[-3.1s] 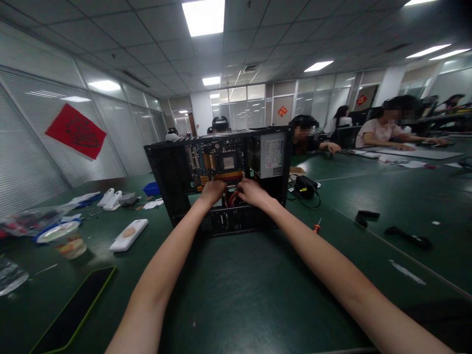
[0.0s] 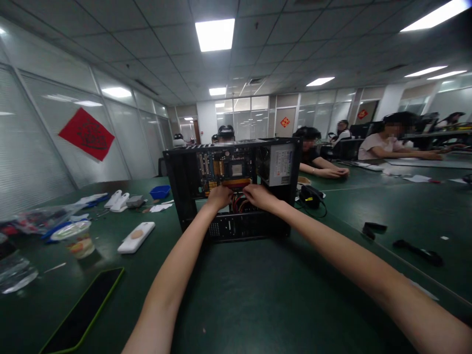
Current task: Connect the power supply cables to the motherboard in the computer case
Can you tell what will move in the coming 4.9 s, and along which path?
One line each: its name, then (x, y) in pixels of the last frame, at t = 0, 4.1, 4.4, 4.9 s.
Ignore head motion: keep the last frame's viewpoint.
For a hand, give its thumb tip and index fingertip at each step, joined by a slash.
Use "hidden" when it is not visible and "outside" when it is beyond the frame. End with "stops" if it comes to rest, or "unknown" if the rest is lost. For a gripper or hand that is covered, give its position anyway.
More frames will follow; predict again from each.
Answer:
black computer case: (234, 190) (206, 202) (227, 197) (229, 193)
multicolored power supply cable bundle: (239, 202) hidden hidden (255, 199)
right hand: (245, 194)/(245, 196) (173, 261)/(177, 259) (214, 260)/(212, 248) (232, 236)/(232, 230)

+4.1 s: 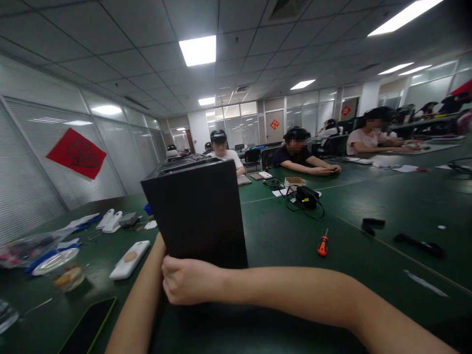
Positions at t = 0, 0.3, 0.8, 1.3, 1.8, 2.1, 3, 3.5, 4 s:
black computer case: (199, 216) (220, 208) (223, 203) (228, 195) (227, 194) (228, 197) stops
multicolored power supply cable bundle: hidden hidden (250, 206) (250, 206) (250, 206) (250, 206) (237, 205) (248, 204) (247, 202)
right hand: (168, 285)/(172, 281) (212, 279)/(209, 265) (230, 248)/(230, 241) (263, 218)/(264, 217) (261, 217)/(268, 216) (264, 221)/(271, 221) (238, 190)/(234, 197) (238, 182)/(244, 195) (235, 185)/(239, 200)

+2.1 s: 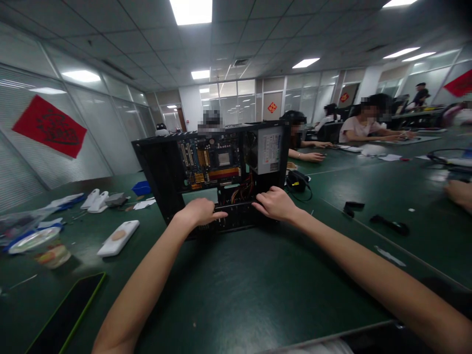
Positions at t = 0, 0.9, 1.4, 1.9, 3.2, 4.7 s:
multicolored power supply cable bundle: (243, 191) (228, 188) (239, 186) (238, 184) (240, 184) (230, 196)
left hand: (228, 217)/(210, 218) (208, 191)/(208, 185) (226, 192)/(223, 194) (226, 183)/(221, 185) (227, 171)/(230, 165) (222, 189)/(223, 187)
right hand: (254, 204)/(261, 204) (229, 173)/(225, 180) (229, 162)/(235, 177) (226, 166)/(230, 182) (232, 162)/(230, 169) (238, 191)/(235, 189)

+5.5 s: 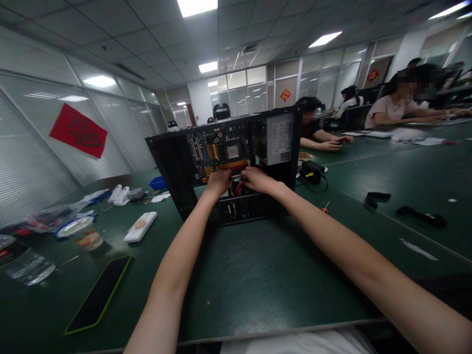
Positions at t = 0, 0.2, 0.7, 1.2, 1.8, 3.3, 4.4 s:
multicolored power supply cable bundle: (238, 187) (236, 186) (236, 186) (236, 185) (236, 185) (237, 185) (246, 181)
left hand: (230, 178)/(230, 176) (233, 179)/(229, 182) (233, 182)/(230, 185) (233, 182)/(230, 185) (232, 178)/(232, 177) (227, 175)/(227, 178) (233, 190)/(227, 199)
right hand: (244, 182)/(242, 180) (240, 180)/(236, 177) (239, 179)/(236, 177) (238, 178)/(235, 176) (243, 178)/(239, 176) (244, 177)/(246, 179) (266, 192)/(270, 191)

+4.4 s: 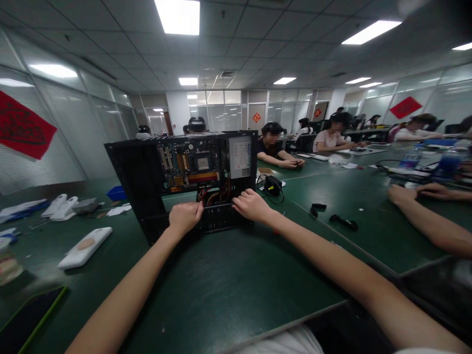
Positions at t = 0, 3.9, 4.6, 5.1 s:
black computer case: (192, 185) (148, 205) stops
right hand: (233, 206)/(237, 204) (101, 279)/(113, 273) (103, 275)/(113, 270) (107, 274)/(123, 271)

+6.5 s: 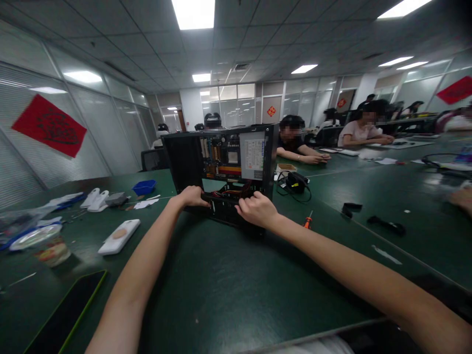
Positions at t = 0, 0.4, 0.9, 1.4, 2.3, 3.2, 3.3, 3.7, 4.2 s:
multicolored power supply cable bundle: (233, 193) (233, 193) (233, 193) (222, 188) (227, 187) (237, 183) (237, 183) (236, 186) (240, 184)
left hand: (211, 206)/(203, 201) (211, 210)/(208, 207) (214, 208)/(206, 214) (216, 200)/(218, 200) (230, 206)/(232, 188) (227, 185)/(225, 159) (228, 185)/(226, 156) (229, 193)/(232, 172) (228, 179)/(231, 162)
right hand: (237, 206)/(245, 207) (249, 197)/(259, 196) (249, 202)/(260, 200) (218, 195)/(220, 193) (225, 189)/(236, 195) (225, 174)/(228, 185) (226, 174)/(230, 186) (228, 188)/(230, 190) (228, 174)/(230, 178)

